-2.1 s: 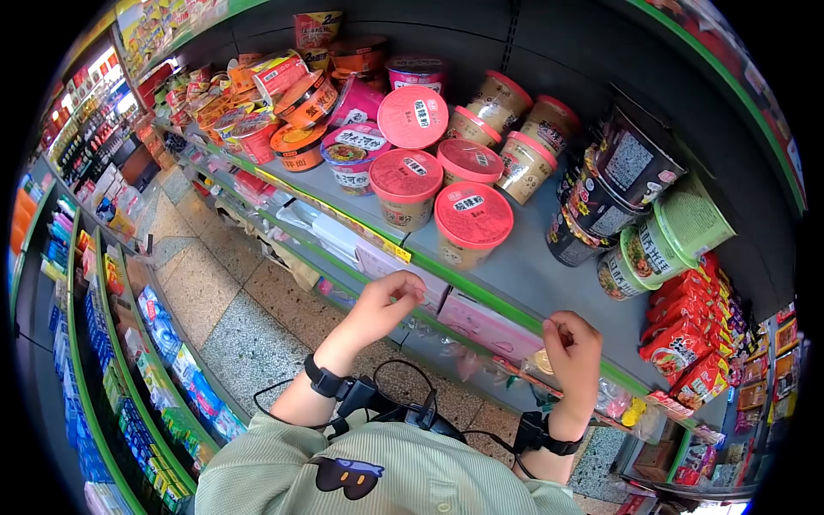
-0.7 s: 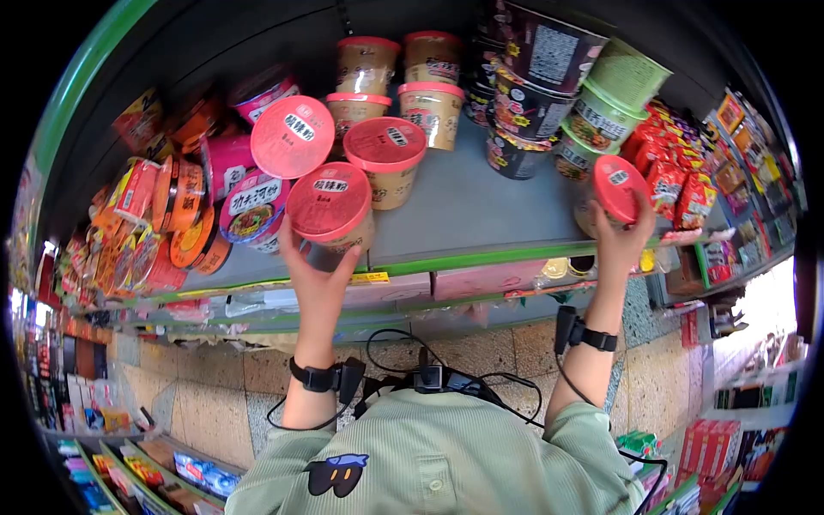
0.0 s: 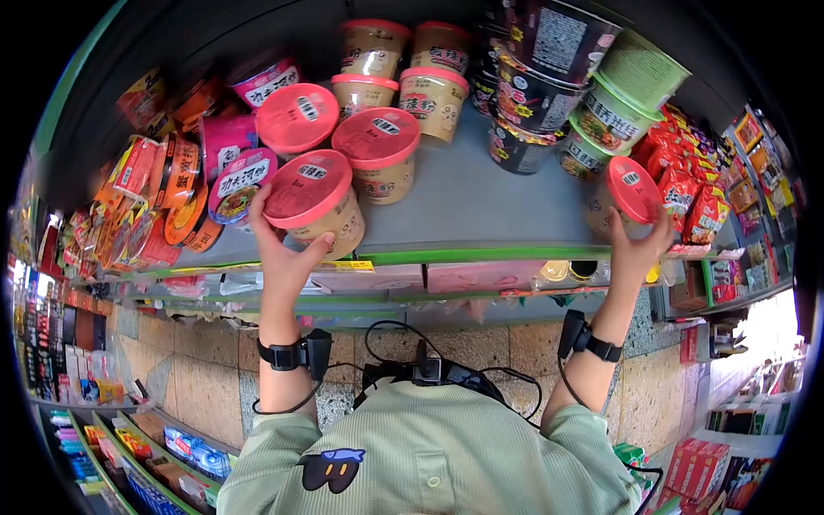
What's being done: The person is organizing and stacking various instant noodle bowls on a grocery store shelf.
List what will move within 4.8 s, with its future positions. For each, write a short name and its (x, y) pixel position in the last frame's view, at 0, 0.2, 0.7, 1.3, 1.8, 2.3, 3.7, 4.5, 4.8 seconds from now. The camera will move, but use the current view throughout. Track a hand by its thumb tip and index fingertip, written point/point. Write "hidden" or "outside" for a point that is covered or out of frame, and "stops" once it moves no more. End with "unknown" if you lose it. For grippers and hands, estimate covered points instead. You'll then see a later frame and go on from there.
tan noodle cup with pink lid: (315, 202) (317, 204) (490, 187) (559, 189) (563, 188) stops
tan noodle cup with pink lid: (379, 153) (379, 153) (379, 153) (377, 153) (576, 175) (662, 157) (656, 164) stops
tan noodle cup with pink lid: (363, 95) (363, 95) (363, 95) (363, 95) (363, 95) (363, 95) hidden (357, 129) (363, 131)
tan noodle cup with pink lid: (373, 49) (373, 49) (373, 49) (373, 49) (373, 49) (373, 49) (355, 53) (199, 167) (197, 170)
tan noodle cup with pink lid: (431, 102) (431, 102) (431, 102) (431, 102) (431, 102) (431, 102) (411, 102) (407, 113) (407, 113)
tan noodle cup with pink lid: (440, 46) (440, 46) (440, 46) (440, 46) (440, 46) (440, 46) (440, 46) (440, 46) (394, 70)
left hand: (331, 235)/(269, 185) (335, 237)/(264, 185) (483, 238)/(449, 152) (400, 181)/(342, 142) (568, 249)/(530, 127) (454, 130)/(433, 95) (378, 73)/(315, 58) (224, 181)/(182, 187) (225, 194)/(185, 196)
right hand: (616, 209)/(653, 202) (573, 210)/(614, 186) (480, 240)/(536, 171) (533, 220)/(597, 185) (533, 243)/(630, 194) (629, 171)/(695, 182) (380, 124)/(413, 70) (338, 142)/(364, 93) (373, 73)/(395, 69)

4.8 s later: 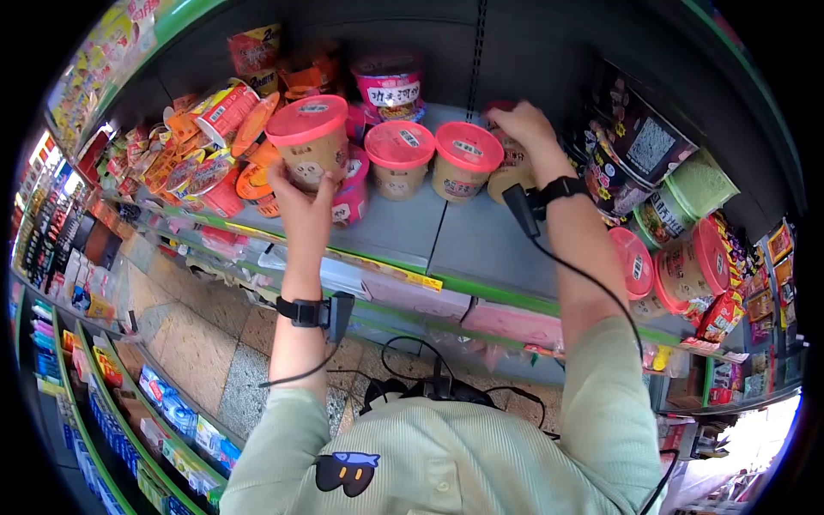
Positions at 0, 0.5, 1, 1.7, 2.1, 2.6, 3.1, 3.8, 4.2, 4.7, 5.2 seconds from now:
tan noodle cup with pink lid: (465, 161) (465, 161) (465, 161) (465, 161) (465, 161) (465, 161) (465, 161) (463, 163) (470, 161) (536, 93) (533, 99)
tan noodle cup with pink lid: (510, 174) (510, 174) (510, 174) (515, 173) (518, 170) (530, 145) stops
tan noodle cup with pink lid: (502, 118) (492, 116) (399, 103) (401, 112) stops
left hand: (328, 173)/(285, 157) (304, 228)/(262, 203) (376, 215)/(350, 180) (428, 197)/(424, 158) (449, 242)/(450, 223) (450, 240)/(447, 231) unknown
right hand: (485, 115)/(500, 118) (482, 116)/(486, 125) (392, 130)/(453, 61) (498, 143)/(534, 110) (499, 154)/(534, 136) (510, 156)/(550, 137) (508, 149)/(545, 131) (460, 158)/(484, 129) (464, 169)/(487, 137) (517, 84)/(547, 68) (515, 86)/(544, 73)

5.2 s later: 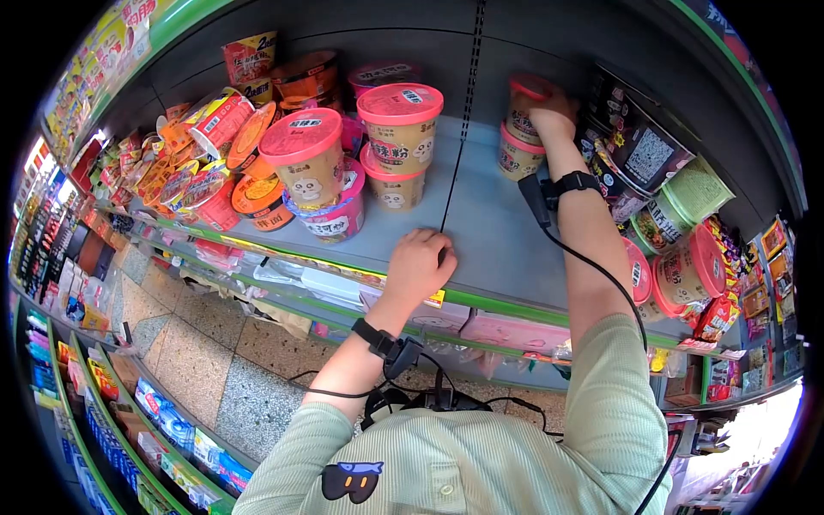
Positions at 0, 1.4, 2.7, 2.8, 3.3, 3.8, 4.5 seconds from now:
tan noodle cup with pink lid: (636, 273) (636, 273) (636, 273) (636, 273) (636, 273) (619, 273) (525, 187)
tan noodle cup with pink lid: (689, 267) (707, 254) (544, 64) stops
right hand: (512, 96)/(541, 82) (697, 295)/(757, 285) (530, 50)/(563, 39) (528, 50)/(563, 38) (629, 267)/(651, 262) (593, 282)/(623, 268) (511, 196)/(528, 171)

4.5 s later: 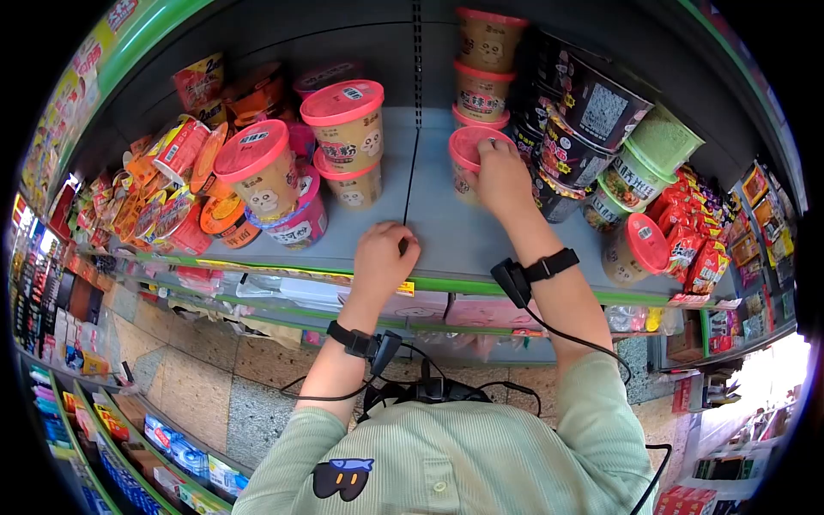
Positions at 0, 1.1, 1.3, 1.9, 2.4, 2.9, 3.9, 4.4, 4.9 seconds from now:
tan noodle cup with pink lid: (635, 248) (627, 250) (586, 228) (484, 118) (480, 111) stops
tan noodle cup with pink lid: (345, 122) (345, 122) (345, 122) (345, 122) (345, 122) (343, 124) (494, 52) stops
left hand: (412, 241)/(409, 239) (414, 242)/(409, 239) (413, 242)/(409, 237) (412, 242)/(409, 239) (413, 241)/(408, 240) (412, 242)/(407, 242) (411, 241)/(408, 240) (412, 240)/(409, 234) (270, 216)/(229, 207)
right hand: (469, 176)/(482, 148) (617, 263)/(651, 243) (576, 265)/(622, 217) (471, 121)/(505, 87) (422, 126)/(450, 70) (333, 142)/(359, 86) (487, 52)/(525, 16) (447, 114)/(469, 69) (353, 208)/(353, 154)

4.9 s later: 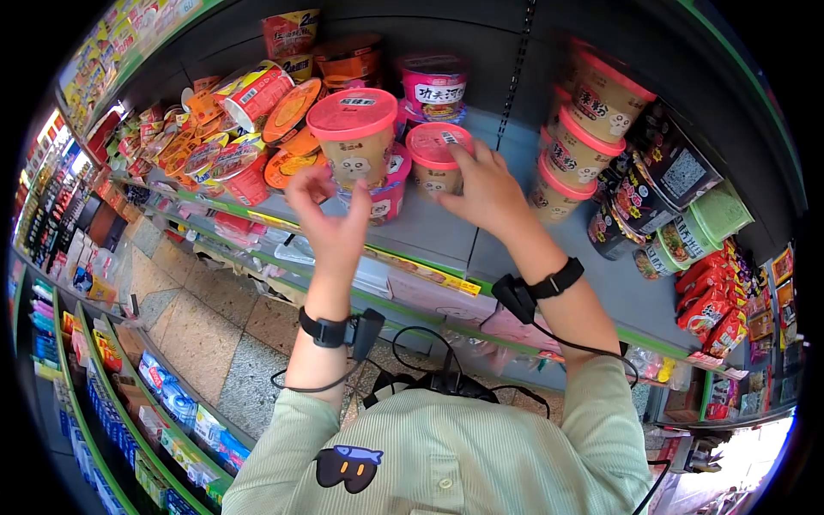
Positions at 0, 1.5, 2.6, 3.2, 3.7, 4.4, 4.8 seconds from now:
tan noodle cup with pink lid: (438, 158) (543, 225) (560, 238) stops
tan noodle cup with pink lid: (355, 136) (354, 129) (530, 167) (587, 192) stops
left hand: (364, 186)/(322, 165) (376, 155)/(322, 112) (535, 211)/(500, 117) (589, 237)/(556, 142) (503, 255)/(493, 198) (320, 224)/(313, 225) (316, 215)/(311, 214)
right hand: (443, 199)/(454, 147) (523, 236)/(559, 209) (580, 322)/(621, 302) (615, 361)/(644, 346) (609, 322)/(621, 307) (425, 220)/(429, 187) (360, 182)/(367, 150)

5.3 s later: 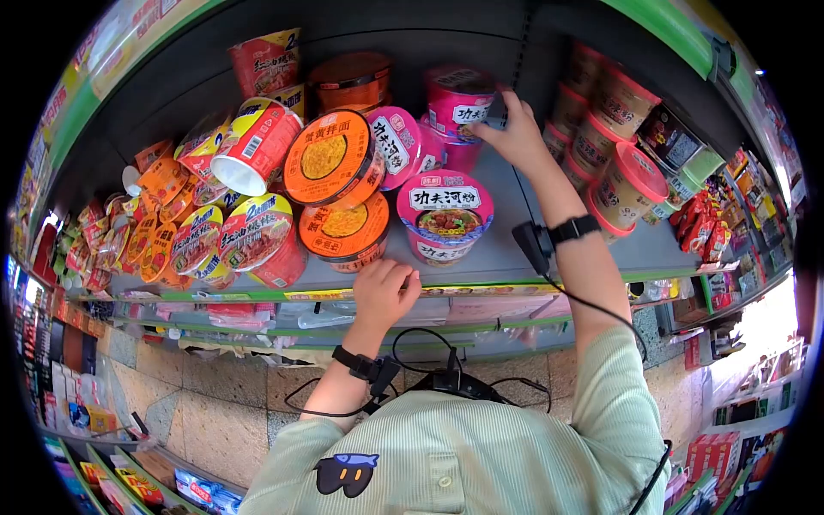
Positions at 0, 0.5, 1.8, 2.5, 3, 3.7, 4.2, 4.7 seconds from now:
magenta noodle bowl: (444, 215) (444, 215) (444, 215) (447, 213) (464, 211) (523, 183) (529, 173) (529, 173)
magenta noodle bowl: (403, 145) (403, 145) (403, 145) (403, 145) (403, 145) (403, 145) (403, 145) (411, 161)
stack of two magenta noodle bowls: (458, 116) (457, 116) (510, 117) stops
right hand: (472, 129)/(497, 82) (454, 154)/(485, 121) (494, 135)/(531, 122) (457, 250)/(465, 199) (484, 245)/(487, 198) (514, 201)/(548, 170) (486, 189)/(519, 142) (395, 182)/(423, 128)

